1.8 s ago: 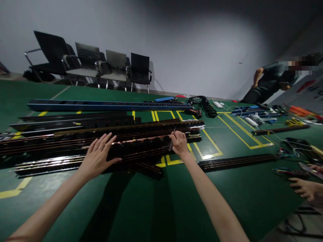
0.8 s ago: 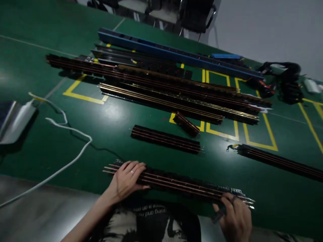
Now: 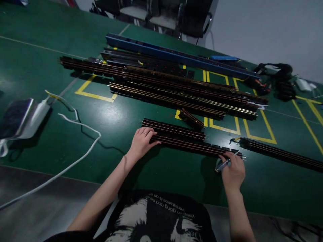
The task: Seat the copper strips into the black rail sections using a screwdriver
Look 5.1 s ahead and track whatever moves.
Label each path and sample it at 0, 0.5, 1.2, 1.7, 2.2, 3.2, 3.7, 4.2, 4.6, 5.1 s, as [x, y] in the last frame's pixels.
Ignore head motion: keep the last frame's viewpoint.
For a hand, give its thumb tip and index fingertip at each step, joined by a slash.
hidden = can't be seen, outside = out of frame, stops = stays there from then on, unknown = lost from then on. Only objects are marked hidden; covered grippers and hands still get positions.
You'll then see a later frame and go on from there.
black rail section with copper strips: [192, 146] [189, 154] [187, 151] [188, 151] [193, 151] [196, 150] [202, 152] [200, 154] [193, 153] [189, 152]
clear-handled screwdriver: [226, 162] [237, 181] [162, 141] [171, 146] [181, 146] [193, 150] [206, 154] [205, 160] [212, 160] [215, 158]
left hand: [159, 142]/[156, 134] [150, 146]/[149, 133] [142, 130]/[141, 139] [142, 131]/[139, 142] [141, 132]/[137, 144] [165, 148]/[162, 137] [164, 149]/[163, 137] [183, 152]/[184, 145] [185, 156]/[184, 145] [182, 154]/[185, 144]
right hand: [222, 156]/[225, 154] [227, 168]/[230, 160] [150, 134]/[152, 136] [158, 142]/[157, 143] [165, 142]/[167, 144] [178, 145]/[178, 147] [191, 150]/[190, 151] [196, 154]/[192, 152] [198, 156]/[196, 154] [200, 154]/[198, 153]

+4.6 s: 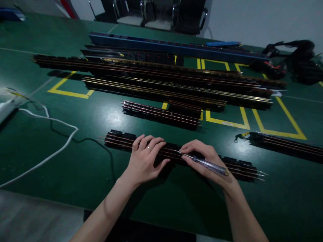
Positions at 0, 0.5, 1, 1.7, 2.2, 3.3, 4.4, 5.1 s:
black rail section with copper strips: [179, 155] [173, 153] [163, 151] [147, 146] [139, 145] [136, 140] [142, 144] [202, 164]
clear-handled screwdriver: [204, 163] [209, 160] [207, 161] [208, 161] [213, 163] [222, 162] [282, 168] [218, 162]
left hand: [169, 159]/[167, 144] [165, 156]/[167, 143] [165, 155]/[163, 143] [164, 156]/[165, 142] [167, 155]/[160, 143] [162, 153]/[158, 138] [157, 151]/[155, 138] [136, 147]/[140, 136]
right hand: [183, 158]/[182, 155] [187, 155]/[186, 154] [187, 156]/[186, 156] [187, 158]/[185, 156] [188, 159]/[187, 158] [198, 158]/[196, 156] [231, 148]/[228, 144] [200, 155]/[198, 144]

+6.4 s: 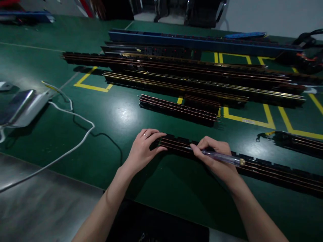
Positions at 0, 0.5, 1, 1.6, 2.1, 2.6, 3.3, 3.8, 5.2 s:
black rail section with copper strips: [238, 163] [242, 164] [214, 154] [204, 150] [194, 147] [178, 143] [167, 138] [162, 134] [167, 138]
clear-handled screwdriver: [217, 156] [222, 154] [222, 152] [223, 153] [222, 151] [222, 152] [220, 151] [220, 149] [203, 155]
left hand: [164, 146]/[165, 133] [188, 150]/[193, 140] [178, 147]/[182, 133] [184, 150]/[189, 135] [183, 148]/[186, 134] [180, 146]/[184, 135] [189, 150]/[192, 138] [194, 151]/[197, 139] [191, 153]/[197, 144]
right hand: [192, 145]/[201, 154] [198, 143]/[206, 152] [200, 143]/[207, 152] [201, 142]/[209, 152] [202, 141]/[208, 150] [202, 142]/[208, 151] [200, 142]/[206, 150] [203, 141]/[209, 149] [195, 149]/[193, 138]

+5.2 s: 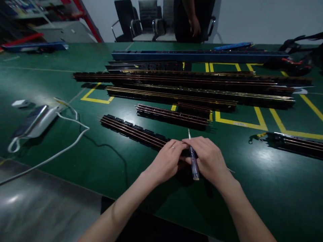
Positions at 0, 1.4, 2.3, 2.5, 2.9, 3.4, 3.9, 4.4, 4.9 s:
black rail section with copper strips: [159, 143] [238, 167] [239, 165] [238, 164] [239, 165] [236, 162] [232, 162] [228, 160] [230, 159]
clear-handled screwdriver: [193, 158] [211, 157] [181, 141] [182, 143] [181, 146] [173, 146] [180, 149] [204, 164] [218, 166]
left hand: [183, 156]/[187, 148] [171, 152]/[170, 141] [169, 151]/[170, 142] [169, 152]/[170, 144] [169, 150]/[169, 145] [162, 148]/[164, 143] [163, 147]/[164, 139] [167, 152]/[165, 136] [185, 159]/[188, 142]
right hand: [185, 152]/[184, 142] [182, 147]/[183, 148] [164, 141]/[173, 148] [165, 143]/[174, 150] [165, 143]/[173, 150] [157, 142]/[164, 148] [163, 148]/[168, 148] [182, 155]/[183, 154] [193, 154]/[195, 156]

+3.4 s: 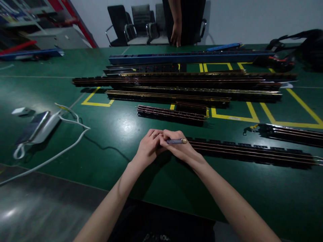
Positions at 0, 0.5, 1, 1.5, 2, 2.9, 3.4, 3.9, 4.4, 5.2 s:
black rail section with copper strips: [232, 151] [228, 151] [225, 150] [226, 148] [220, 148] [179, 139] [169, 135] [161, 133] [157, 131] [153, 129]
clear-handled screwdriver: [174, 141] [181, 144] [204, 155] [216, 155] [220, 153] [218, 153] [219, 153] [215, 153] [219, 150] [226, 151]
left hand: [164, 144]/[166, 140] [165, 144]/[165, 136] [169, 148]/[166, 133] [187, 152]/[188, 137] [183, 147]/[190, 138] [171, 141]/[175, 131] [170, 139]/[176, 130] [172, 141]/[177, 130] [168, 137]/[173, 127] [159, 129]/[156, 121]
right hand: [160, 139]/[166, 144] [165, 143]/[170, 144] [184, 148]/[184, 148] [193, 147]/[195, 149] [195, 144]/[200, 149] [197, 146]/[198, 146] [197, 146]/[198, 145] [197, 145]/[196, 144] [200, 143]/[199, 141] [204, 141]/[204, 141]

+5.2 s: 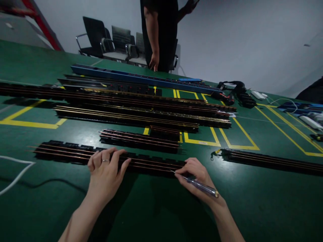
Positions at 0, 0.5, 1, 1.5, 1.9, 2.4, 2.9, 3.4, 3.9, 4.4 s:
black rail section with copper strips: [119, 160] [110, 156] [107, 154] [143, 169] [161, 173] [191, 177] [208, 182] [209, 183] [201, 176] [184, 172]
clear-handled screwdriver: [198, 185] [203, 182] [211, 183] [186, 184] [193, 183] [198, 184] [181, 199] [188, 195] [195, 186] [195, 186]
left hand: [127, 160]/[125, 149] [131, 163]/[135, 151] [126, 161]/[133, 150] [138, 172]/[142, 156] [140, 172]/[146, 161] [138, 174]/[138, 158] [146, 185]/[156, 170] [149, 181]/[154, 169] [154, 184]/[170, 164] [147, 166]/[144, 158]
right hand: [178, 174]/[177, 174] [183, 170]/[184, 173] [189, 165]/[186, 167] [173, 181]/[172, 168] [175, 184]/[174, 161] [186, 173]/[179, 165] [159, 190]/[158, 188] [166, 183]/[171, 189] [176, 177]/[179, 180] [175, 178]/[177, 178]

